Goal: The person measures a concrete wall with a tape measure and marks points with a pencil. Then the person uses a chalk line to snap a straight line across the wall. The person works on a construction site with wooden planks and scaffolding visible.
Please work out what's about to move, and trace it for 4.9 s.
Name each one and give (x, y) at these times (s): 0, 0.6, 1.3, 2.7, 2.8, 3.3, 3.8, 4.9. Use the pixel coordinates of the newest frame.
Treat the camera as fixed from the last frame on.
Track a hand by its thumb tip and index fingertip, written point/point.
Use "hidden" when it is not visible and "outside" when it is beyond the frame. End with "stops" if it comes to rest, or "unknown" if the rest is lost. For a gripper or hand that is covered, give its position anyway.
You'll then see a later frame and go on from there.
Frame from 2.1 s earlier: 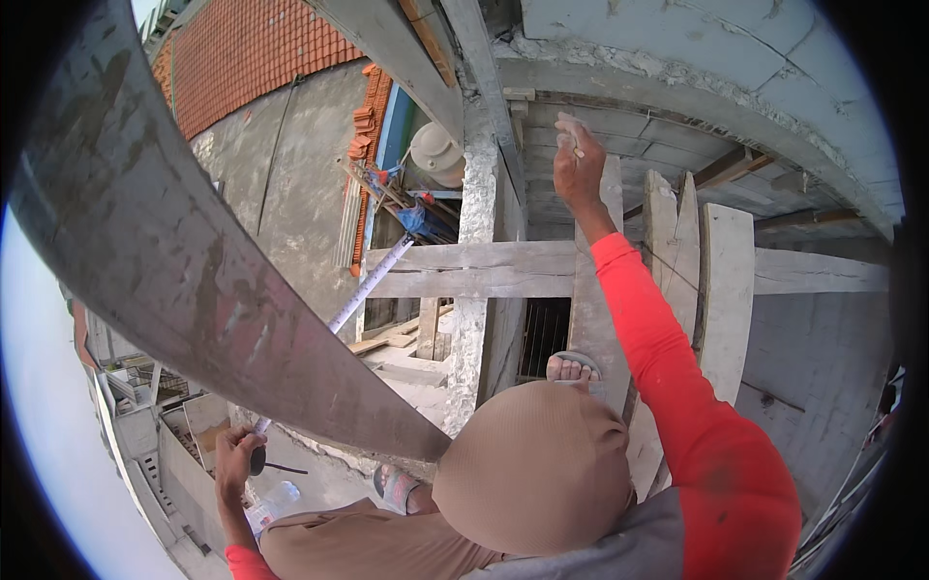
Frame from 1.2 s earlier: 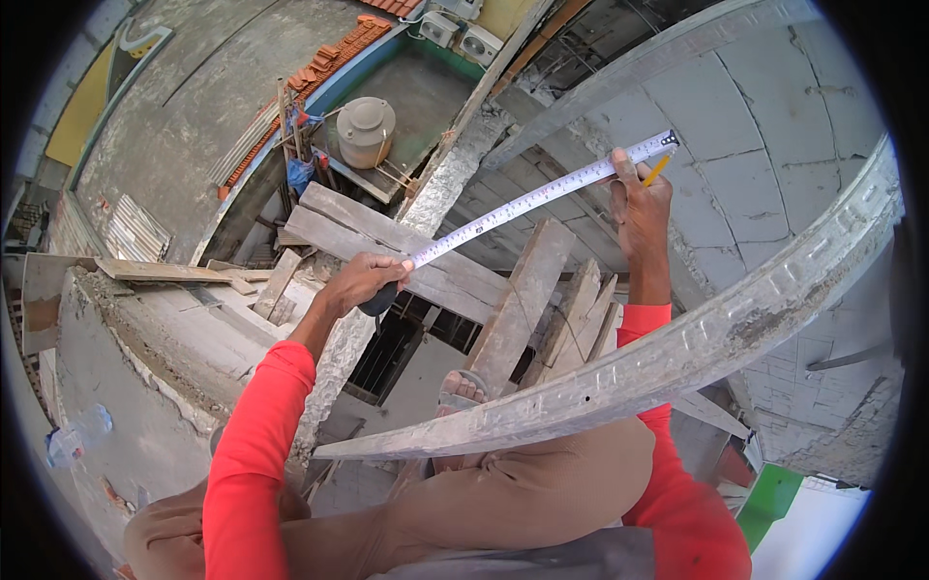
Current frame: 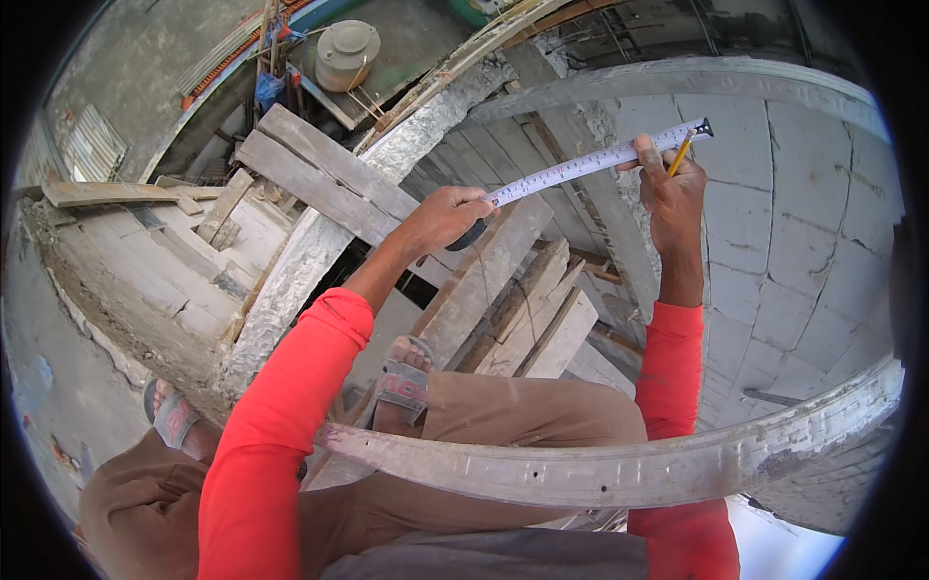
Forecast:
black and orange tape measure: (466, 235) (537, 149) (545, 139) (554, 146) stops
yellow pencil: (679, 155) (684, 107) (657, 94) (646, 96) (644, 96) (661, 96) (672, 100) (677, 99)
left hand: (490, 205)/(489, 219) (558, 107)/(535, 118) (567, 97)/(536, 111) (569, 96)/(531, 121) (570, 96)/(533, 123) (569, 95)/(539, 124) (574, 97)/(548, 125) (573, 94)/(549, 126)
right hand: (641, 140)/(629, 165) (646, 94)/(645, 109) (628, 91)/(634, 104) (629, 91)/(633, 107) (629, 91)/(634, 108) (639, 87)/(639, 106) (648, 91)/(645, 105) (649, 88)/(647, 102)

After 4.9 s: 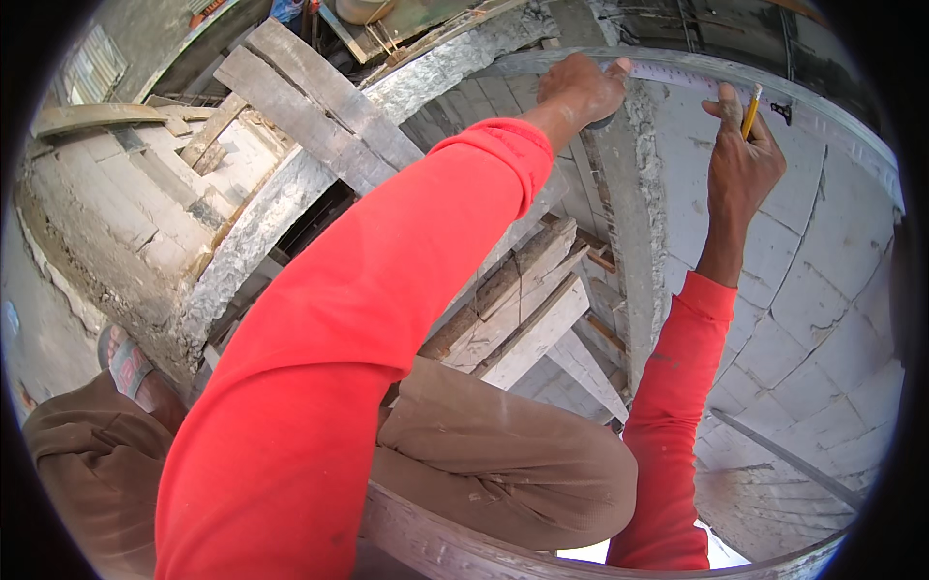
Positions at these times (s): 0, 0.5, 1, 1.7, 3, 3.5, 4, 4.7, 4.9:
black and orange tape measure: (599, 119) (601, 118) (602, 118) (600, 119) (599, 117) (597, 115) (594, 116) (589, 135) (589, 136)
yellow pencil: (750, 113) (742, 113) (748, 108) (743, 158) (682, 89) (686, 90) (678, 96) stops
left hand: (627, 68)/(589, 95) (634, 69)/(586, 101) (636, 68)/(592, 104) (634, 71)/(592, 97) (634, 73)/(591, 87) (630, 70)/(590, 82) (627, 71)/(582, 83) (621, 94)/(580, 102) (620, 92)/(580, 104)
right hand: (725, 90)/(714, 103) (723, 90)/(710, 108) (726, 85)/(714, 101) (729, 108)/(695, 120) (663, 87)/(660, 64) (666, 88)/(663, 65) (658, 95)/(654, 69) stops

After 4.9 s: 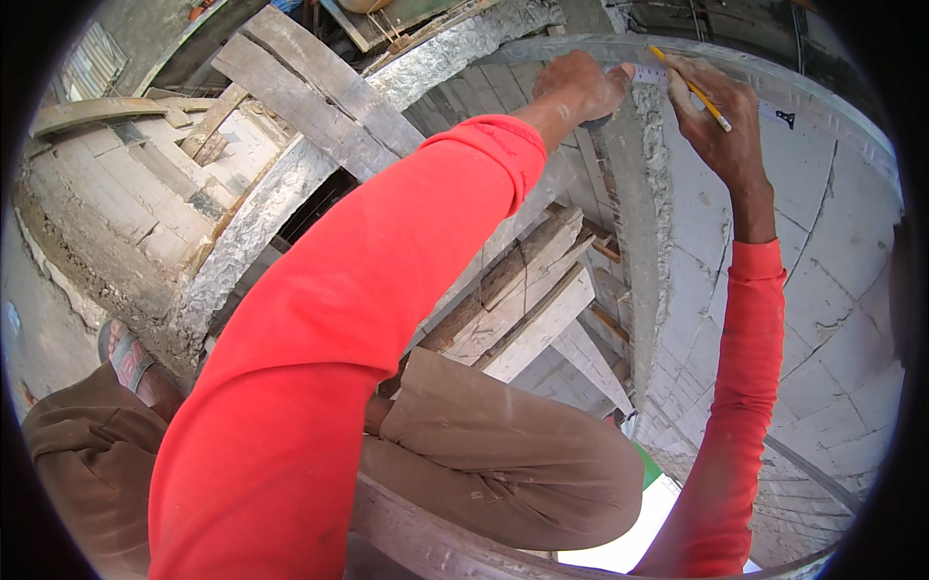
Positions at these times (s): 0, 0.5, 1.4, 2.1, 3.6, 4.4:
black and orange tape measure: (597, 120) (568, 133) (319, 167) (69, 367) (104, 295) (412, 200)
yellow pencil: (692, 88) (694, 86) (691, 83) (693, 81) (679, 164) (603, 135)
left hand: (629, 77)/(588, 88) (605, 96)/(569, 103) (389, 157)/(340, 153) (98, 331)/(83, 343) (136, 241)/(110, 266) (456, 152)/(430, 183)
right hand: (676, 82)/(671, 59) (673, 82)/(672, 57) (673, 81)/(671, 58) (674, 74)/(672, 55) (667, 141)/(658, 124) (578, 100)/(567, 115)

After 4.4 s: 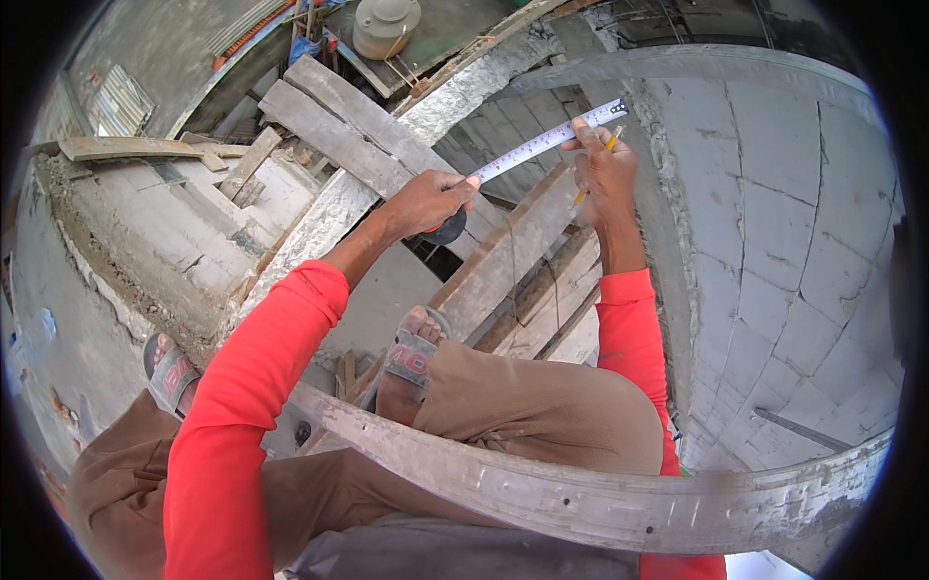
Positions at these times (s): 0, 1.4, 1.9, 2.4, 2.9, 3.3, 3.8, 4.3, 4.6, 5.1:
black and orange tape measure: (446, 226) (499, 159) (494, 162) (512, 143) (511, 141) (508, 142) (505, 141) (505, 141) (475, 158) (238, 119)
yellow pencil: (605, 151) (608, 92) (643, 93) (643, 91) (644, 90) (643, 90) (640, 92) (640, 92) (664, 113) (590, 153)
left hand: (481, 181)/(461, 212) (502, 121)/(498, 142) (498, 124)/(493, 147) (518, 109)/(512, 128) (515, 107)/(510, 125) (515, 105)/(505, 122) (510, 105)/(502, 124) (511, 106)/(501, 125) (491, 117)/(475, 136) (299, 71)/(258, 101)
right hand: (579, 122)/(572, 137) (587, 82)/(583, 97) (616, 78)/(612, 92) (616, 77)/(614, 86) (618, 77)/(616, 85) (616, 77)/(617, 85) (616, 78)/(614, 87) (615, 75)/(613, 85) (635, 92)/(627, 111) (574, 147)/(582, 144)

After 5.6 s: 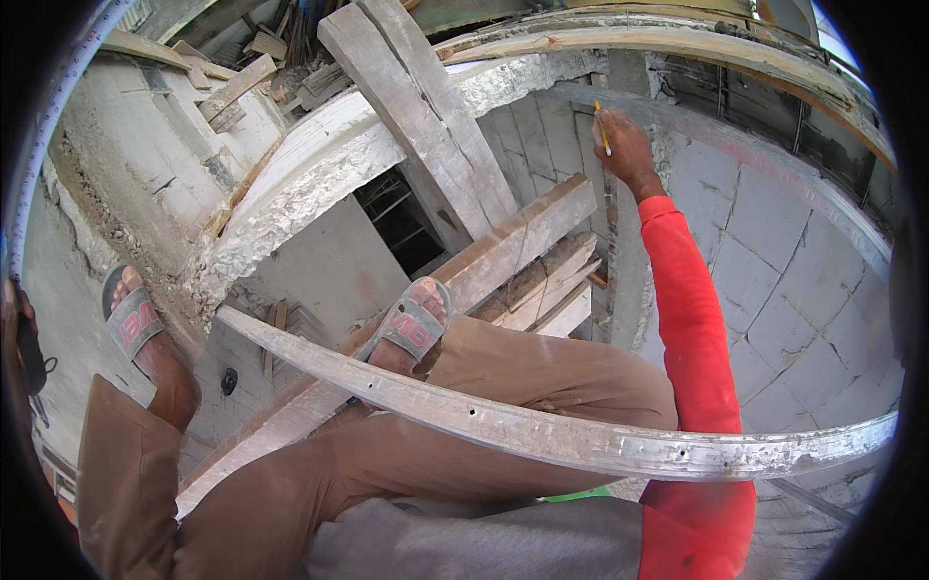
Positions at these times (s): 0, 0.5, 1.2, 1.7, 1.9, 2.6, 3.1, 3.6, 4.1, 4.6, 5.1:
black and orange tape measure: (29, 352) (78, 372) (81, 369) (80, 367) (82, 368) (82, 366) (89, 365) (85, 365) (70, 324) (20, 288) hidden
yellow pencil: (602, 128) (610, 122) (611, 122) (611, 124) (613, 121) (610, 124) (585, 146) (533, 125) (567, 131) (592, 201) (659, 378)
right hand: (600, 133)/(598, 113) (609, 134)/(604, 109) (610, 131)/(605, 111) (609, 130)/(605, 114) (610, 127)/(606, 110) (608, 130)/(606, 114) (583, 148)/(581, 138) (529, 117)/(523, 102) (569, 130)/(561, 115) (590, 198)/(585, 181) (648, 371)/(639, 359)

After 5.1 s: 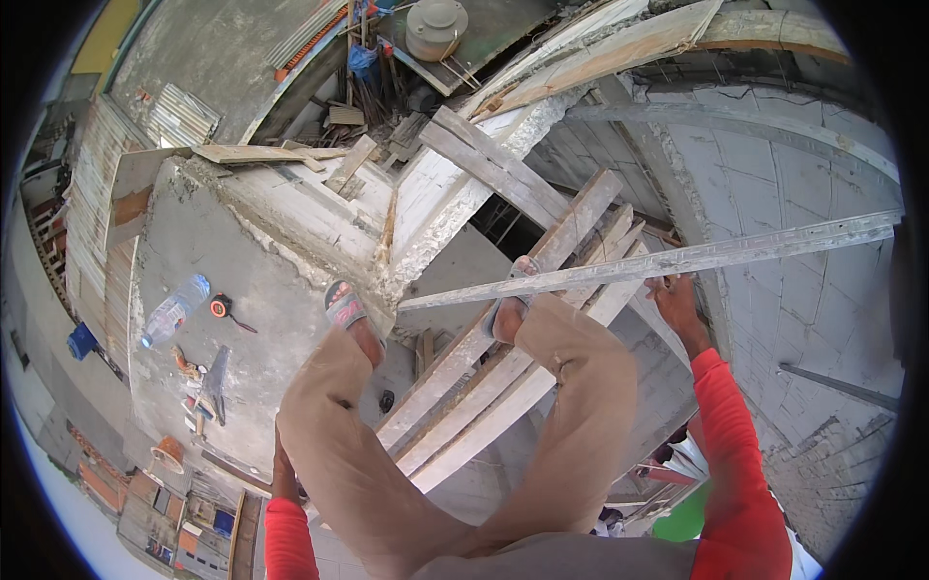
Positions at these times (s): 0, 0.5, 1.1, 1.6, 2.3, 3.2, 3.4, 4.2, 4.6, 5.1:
yellow pencil: (666, 281) (735, 281) (725, 239) (664, 274) hidden outside outside hidden hidden hidden
left hand: (306, 407)/(306, 399) (332, 512)/(342, 506) (206, 477)/(213, 472) (214, 513)/(217, 508) (167, 486)/(171, 481) (152, 428)/(154, 408) (152, 430)/(153, 418) (234, 506)/(235, 496) (275, 538)/(275, 520) (270, 518)/(269, 500)
right hand: (654, 276)/(651, 272) (725, 253)/(714, 259) (702, 229)/(694, 244) (637, 275)/(644, 280) outside outside outside unknown

